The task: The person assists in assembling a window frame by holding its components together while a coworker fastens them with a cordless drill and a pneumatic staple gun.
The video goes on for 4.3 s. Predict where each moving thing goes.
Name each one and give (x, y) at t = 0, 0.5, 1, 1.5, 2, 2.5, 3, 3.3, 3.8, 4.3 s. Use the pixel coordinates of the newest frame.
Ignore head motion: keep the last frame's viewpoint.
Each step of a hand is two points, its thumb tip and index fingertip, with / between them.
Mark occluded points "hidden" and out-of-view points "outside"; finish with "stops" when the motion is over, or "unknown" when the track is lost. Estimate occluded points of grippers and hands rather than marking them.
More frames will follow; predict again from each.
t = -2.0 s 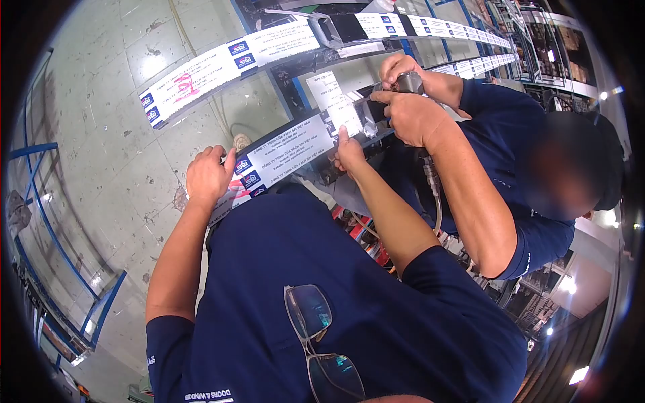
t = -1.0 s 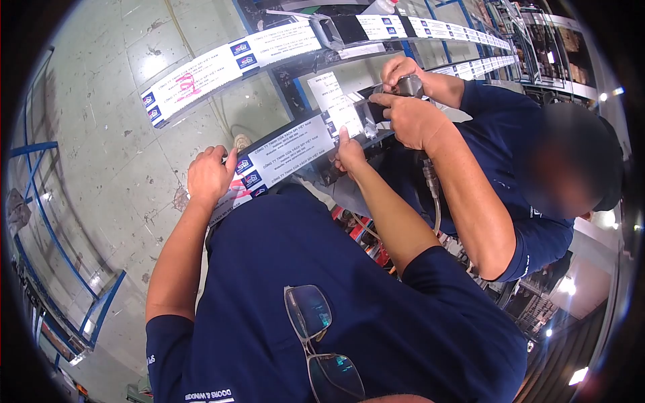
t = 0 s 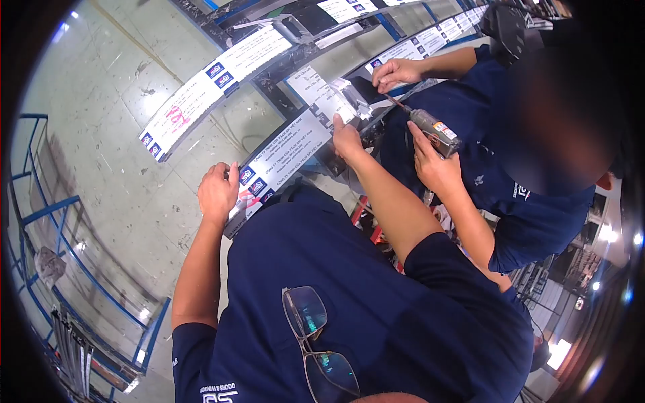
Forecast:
short window frame profile with white printed film: (276, 161) (276, 158) (289, 150) (308, 142) (289, 150) (294, 150) (289, 150) (269, 161) (264, 181) (266, 168)
left hand: (234, 164)/(227, 173) (235, 165)/(224, 157) (296, 85)/(266, 89) (271, 55)/(273, 59) (263, 62)/(275, 64) (276, 58)/(284, 61) (304, 89)/(279, 86) (339, 122)/(295, 86) (344, 138)/(332, 104) (340, 135)/(325, 102)
right hand: (335, 112)/(336, 136) (337, 111)/(339, 130) (333, 113)/(335, 129) (354, 90)/(352, 105) (333, 115)/(336, 136) (333, 114)/(337, 136) (334, 112)/(338, 132) (339, 108)/(339, 127) (344, 114)/(344, 139) (373, 168)/(364, 179)

